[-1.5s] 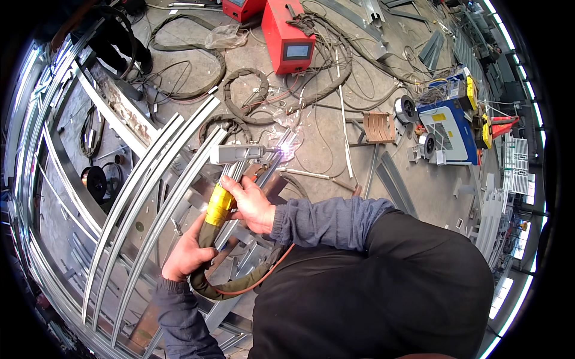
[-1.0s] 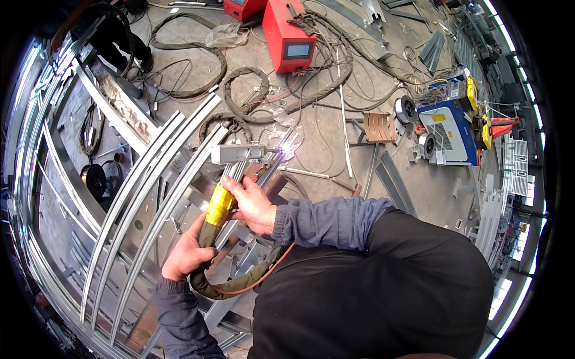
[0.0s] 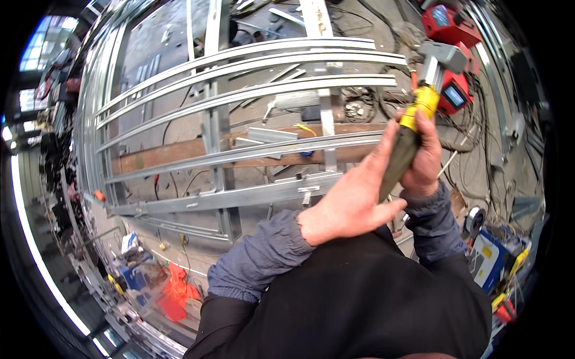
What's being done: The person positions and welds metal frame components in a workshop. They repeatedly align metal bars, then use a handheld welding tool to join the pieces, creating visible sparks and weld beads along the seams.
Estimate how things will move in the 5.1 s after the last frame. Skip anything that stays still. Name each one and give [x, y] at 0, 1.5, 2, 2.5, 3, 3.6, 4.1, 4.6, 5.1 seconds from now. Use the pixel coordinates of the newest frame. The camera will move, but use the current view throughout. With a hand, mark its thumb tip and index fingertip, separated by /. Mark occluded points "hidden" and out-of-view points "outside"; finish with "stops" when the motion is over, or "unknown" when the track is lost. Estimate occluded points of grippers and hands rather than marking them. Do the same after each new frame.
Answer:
welding gun with yellow-taped grip: [427, 94] [208, 218] [217, 211] [226, 206] [189, 216] hidden hidden hidden hidden
long narrow metal bar: [256, 152] [256, 152] [256, 152] [256, 152] [256, 152] [256, 152] [256, 152] [182, 166] [134, 172]
left hand: [399, 202]/[387, 117] [226, 265]/[230, 253] [220, 270]/[222, 263] [204, 270]/[205, 266] [154, 263]/[154, 258] [132, 247]/[132, 242] [118, 207]/[117, 201] [119, 195]/[117, 189] [120, 178]/[120, 169]
right hand: [422, 112]/[409, 107] [219, 223]/[216, 214] [230, 215]/[227, 211] [232, 213]/[236, 209] [161, 188]/[165, 184] [179, 167]/[191, 164] [170, 164]/[188, 167] [166, 164]/[176, 167] [166, 157]/[173, 160]

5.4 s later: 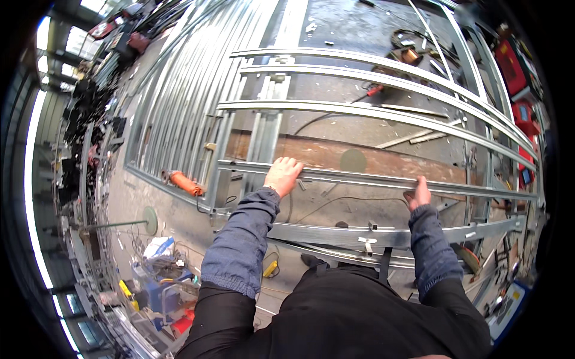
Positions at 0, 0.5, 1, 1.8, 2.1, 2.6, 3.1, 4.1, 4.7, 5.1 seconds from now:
long narrow metal bar: [350, 178] [316, 210] [296, 172] [194, 101] [187, 110] [178, 102] [171, 116] stops
wide metal beam with brackets: [368, 236] [368, 236] [368, 236] [368, 236] [368, 236] [368, 236] [368, 236] [358, 234] [396, 224] [402, 223]
left hand: [292, 179]/[298, 168] [217, 221]/[215, 206] [187, 280]/[178, 270] [187, 214]/[180, 209] [184, 199]/[178, 196] [171, 154]/[166, 151] [188, 178]/[180, 170] [261, 240]/[264, 217] [276, 235]/[284, 217] [276, 234]/[283, 217]
right hand: [419, 176]/[415, 179] [376, 198]/[372, 201] [223, 223]/[233, 218] [199, 113]/[203, 116] [206, 150]/[210, 140] [289, 204]/[295, 195] [305, 234]/[311, 222] [337, 261]/[340, 255] [433, 231]/[425, 226] [437, 228]/[433, 234]

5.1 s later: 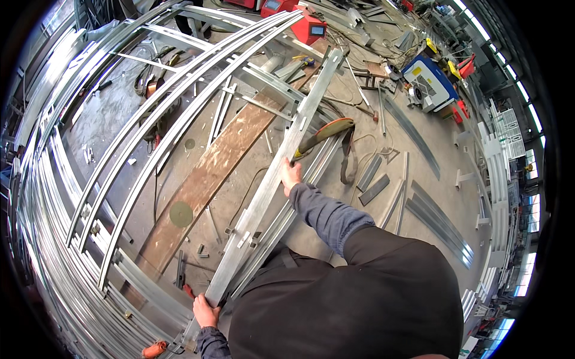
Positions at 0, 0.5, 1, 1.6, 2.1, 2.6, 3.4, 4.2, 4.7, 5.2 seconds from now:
wide metal beam with brackets: [268, 187] [263, 208] [252, 221] [241, 240] [258, 196] [274, 169] stops
small metal spacer pieces: hidden hidden hidden hidden hidden hidden [295, 153] [284, 224] [254, 108] [265, 97]
left hand: [219, 307]/[204, 295] [227, 287]/[213, 279] [242, 246]/[238, 243] [200, 338]/[196, 337] [202, 338]/[197, 337] [219, 315]/[222, 316] [289, 170]/[282, 170] [284, 223]/[261, 216] [284, 241]/[271, 240] [263, 269]/[251, 268]
right hand: [283, 157]/[290, 161] [312, 119]/[316, 118] [277, 207]/[274, 202] [268, 218]/[267, 216] [307, 199]/[307, 196] [340, 79]/[339, 75] [316, 89]/[315, 88] [269, 210]/[270, 219] [253, 117]/[248, 115] [272, 137]/[265, 134]

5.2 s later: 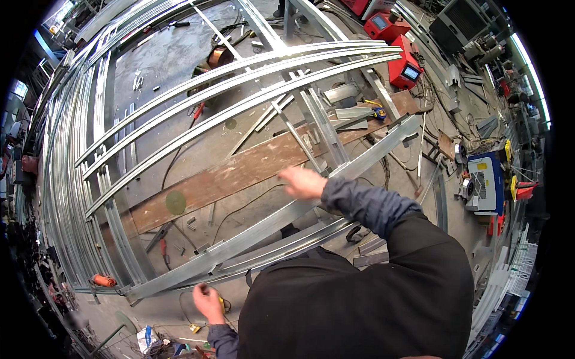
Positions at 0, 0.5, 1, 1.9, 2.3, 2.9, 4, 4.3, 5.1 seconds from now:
wide metal beam with brackets: [283, 215] [245, 234] [207, 250] [116, 326] [135, 343] [130, 328] [96, 283] [81, 258] [69, 249]
left hand: [213, 288]/[205, 281] [197, 271]/[188, 253] [186, 293]/[172, 281] outside outside outside [115, 327]/[113, 326] [98, 291]/[96, 289] [109, 322]/[110, 321]
right hand: [290, 186]/[287, 178] [300, 203]/[293, 205] [314, 197]/[301, 194] [115, 350]/[113, 345] [138, 356]/[140, 353] [129, 329]/[135, 327] [99, 296]/[103, 292] [107, 305]/[112, 302] [120, 323]/[125, 321]

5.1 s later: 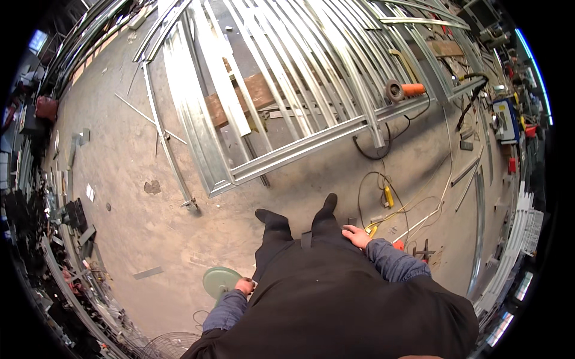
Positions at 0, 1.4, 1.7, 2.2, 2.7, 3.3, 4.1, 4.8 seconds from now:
left hand: [255, 279]/[251, 278] [420, 152]/[412, 149] [443, 136]/[440, 129] [465, 122]/[463, 116] [456, 95]/[452, 81] [455, 95]/[453, 86] [459, 94]/[455, 86] [454, 96]/[450, 86]
right hand: [343, 231]/[345, 226] [420, 205]/[413, 208] [436, 203]/[430, 206] [479, 155]/[474, 154] [481, 127]/[476, 127] [477, 90]/[474, 89] [467, 85]/[464, 80] [470, 89]/[463, 80]

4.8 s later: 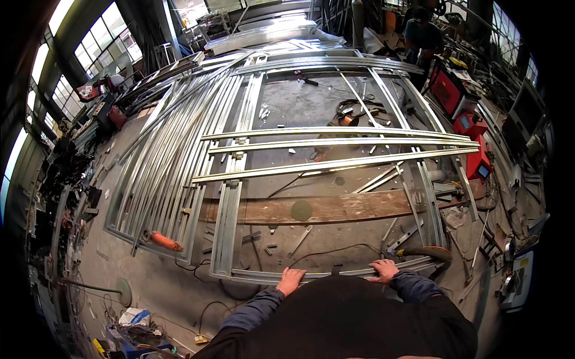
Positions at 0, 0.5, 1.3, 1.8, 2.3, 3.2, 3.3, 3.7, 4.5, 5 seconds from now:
welding gun with yellow-taped grip: [400, 252] [400, 252] [400, 252] [400, 252] [400, 252] [400, 252] [400, 252] [401, 252] [385, 260] [374, 271]
long narrow metal bar: [332, 164] [332, 164] [327, 173] [326, 177] [327, 223] [372, 246] stops
left hand: [303, 284]/[305, 269] [307, 286]/[307, 270] [301, 292]/[305, 275] [300, 293]/[305, 276] [301, 292]/[306, 275] [297, 290]/[301, 272] [296, 290]/[300, 271] [307, 292]/[304, 274] [363, 278]/[366, 277] [362, 271]/[364, 264]
right hand: [367, 282]/[370, 264] [370, 279]/[372, 266] [355, 174]/[353, 158] [359, 170]/[356, 166] [380, 219]/[377, 210] [385, 273]/[385, 263] [391, 272]/[395, 263] [405, 258]/[407, 259] [432, 267]/[425, 253] [430, 278]/[422, 264]

